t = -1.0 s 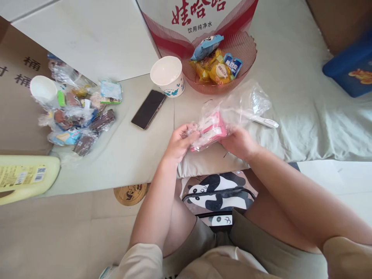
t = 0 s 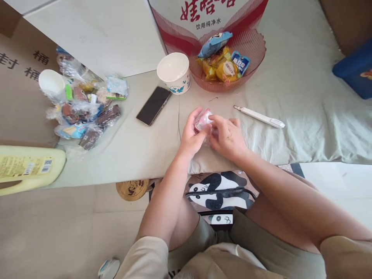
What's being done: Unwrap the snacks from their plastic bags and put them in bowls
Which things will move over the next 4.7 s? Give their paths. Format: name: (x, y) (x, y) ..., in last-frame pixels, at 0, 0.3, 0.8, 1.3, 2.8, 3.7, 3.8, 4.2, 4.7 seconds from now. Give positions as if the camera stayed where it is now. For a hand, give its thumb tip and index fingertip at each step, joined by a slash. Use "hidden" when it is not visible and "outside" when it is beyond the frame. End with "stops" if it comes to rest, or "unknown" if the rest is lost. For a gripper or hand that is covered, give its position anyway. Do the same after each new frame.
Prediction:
pink snack packet: (203, 120) (204, 128) (210, 131) (191, 122) (215, 130) (198, 51) (199, 55) stops
clear plastic bag: (203, 120) (201, 127) (210, 129) (190, 122) (199, 115) (192, 125) (202, 128) (209, 136) (193, 135)
white utility knife: (260, 117) (260, 117) (226, 125) (247, 106) (264, 110) stops
left hand: (212, 124)/(203, 110) (197, 117)/(193, 114) (203, 118)/(197, 119) (186, 118)/(184, 114) (183, 124)/(187, 120) (167, 117)/(171, 120) (175, 118)/(182, 121) (169, 114)/(177, 114) (159, 114)/(163, 112)
right hand: (211, 134)/(203, 122) (241, 119)/(240, 107) (230, 126)/(228, 138) (236, 126)/(234, 110) (214, 136)/(210, 119) (218, 116)/(219, 102) (213, 131)/(215, 105) (234, 112)/(238, 112) (221, 145)/(221, 144)

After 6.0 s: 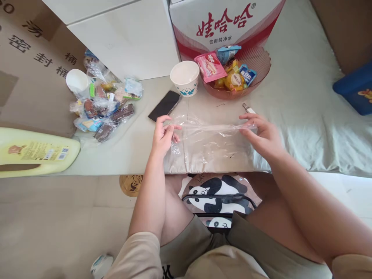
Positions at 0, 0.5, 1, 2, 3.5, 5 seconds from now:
pink snack packet: (210, 67) (210, 67) (210, 67) (210, 67) (210, 67) (199, 67)
clear plastic bag: (209, 143) (212, 139) (241, 177) (215, 135) (218, 124) hidden
left hand: (175, 126)/(173, 122) (177, 130)/(173, 133) (192, 125)/(191, 133) (198, 125)/(197, 136) (211, 130)/(206, 121) (181, 122)/(182, 126)
right hand: (239, 129)/(242, 132) (253, 112)/(252, 123) (229, 138)/(218, 143) unknown

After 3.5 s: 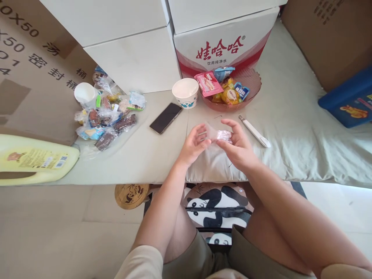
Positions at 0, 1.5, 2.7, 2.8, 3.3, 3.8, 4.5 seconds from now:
pink snack packet: (209, 83) (197, 84) (218, 94) stops
white utility knife: (255, 132) (255, 132) (255, 132) (255, 132) (255, 132) (250, 128) (241, 130)
clear plastic bag: (125, 122) (125, 122) (127, 126) (134, 130) (206, 135) (205, 125) (191, 129)
brown chocolate snack bar: hidden hidden hidden hidden (206, 137) (205, 127) (191, 130)
left hand: (211, 139)/(206, 131) (182, 131)/(183, 135) unknown
right hand: (216, 139)/(220, 122) (197, 92)/(200, 84) (134, 130)/(130, 125) (139, 130)/(136, 127) (210, 141)/(211, 140) (252, 135)/(250, 132) (239, 138)/(235, 130)

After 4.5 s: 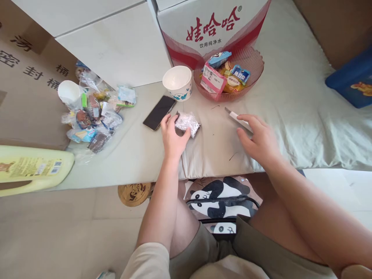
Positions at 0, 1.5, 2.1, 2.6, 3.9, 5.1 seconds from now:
clear plastic bag: (187, 123) (214, 137) (200, 145) (206, 149) (210, 147) (214, 149)
brown chocolate snack bar: (187, 125) (207, 137) (208, 147) (211, 147) (254, 83) (210, 38)
left hand: (188, 129)/(181, 116) (191, 139)/(190, 136) (184, 155)/(187, 162) (194, 143)/(187, 135) (178, 141)/(176, 130) (183, 141)/(182, 132)
right hand: (238, 130)/(234, 120) (236, 132)/(233, 135) (230, 166)/(225, 168) (217, 151)/(212, 136) (244, 95)/(238, 98) (241, 96)/(238, 89)

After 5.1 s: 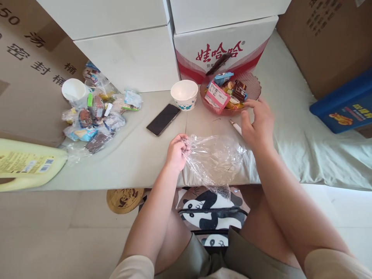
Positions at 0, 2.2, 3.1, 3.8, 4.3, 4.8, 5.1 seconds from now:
clear plastic bag: (215, 159) (209, 149) (204, 164) (213, 153) (214, 156) (210, 146) (209, 142)
brown chocolate snack bar: (219, 64) (258, 52) (231, 91) stops
left hand: (187, 149)/(187, 140) (204, 138)/(204, 134) (195, 147)/(202, 140) (184, 137)/(181, 133) (182, 145)/(179, 144) (177, 126)/(174, 136) (172, 126)/(170, 135)
right hand: (242, 114)/(240, 107) (286, 28)/(274, 44) (217, 149)/(217, 133) (242, 141)/(247, 125) (249, 141)/(248, 141) (244, 145)/(248, 132) (243, 145)/(250, 128)

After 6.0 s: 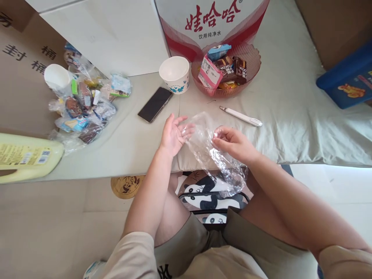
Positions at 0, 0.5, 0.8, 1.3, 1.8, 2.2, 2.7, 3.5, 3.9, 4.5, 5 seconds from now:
clear plastic bag: (212, 151) (212, 130) (206, 142) (208, 150) (211, 134) (212, 136) (216, 121) (170, 55) hidden hidden hidden
left hand: (177, 109)/(190, 118) (200, 128)/(187, 109) (203, 139)/(197, 117) (200, 138)/(196, 140) (205, 132)/(201, 129) (197, 130)/(194, 128) (185, 124)/(178, 121) (170, 65)/(167, 60) (185, 77)/(186, 72) (110, 66)/(112, 69) (98, 143)/(95, 129)
right hand: (209, 141)/(215, 141) (222, 124)/(229, 112) (216, 137)/(217, 120) (226, 130)/(226, 131) (221, 131)/(222, 121) (229, 127)/(227, 128) (228, 126)/(231, 119) (217, 122)/(215, 129) (217, 119)/(216, 125) (201, 132)/(199, 135) (193, 143)/(193, 145)

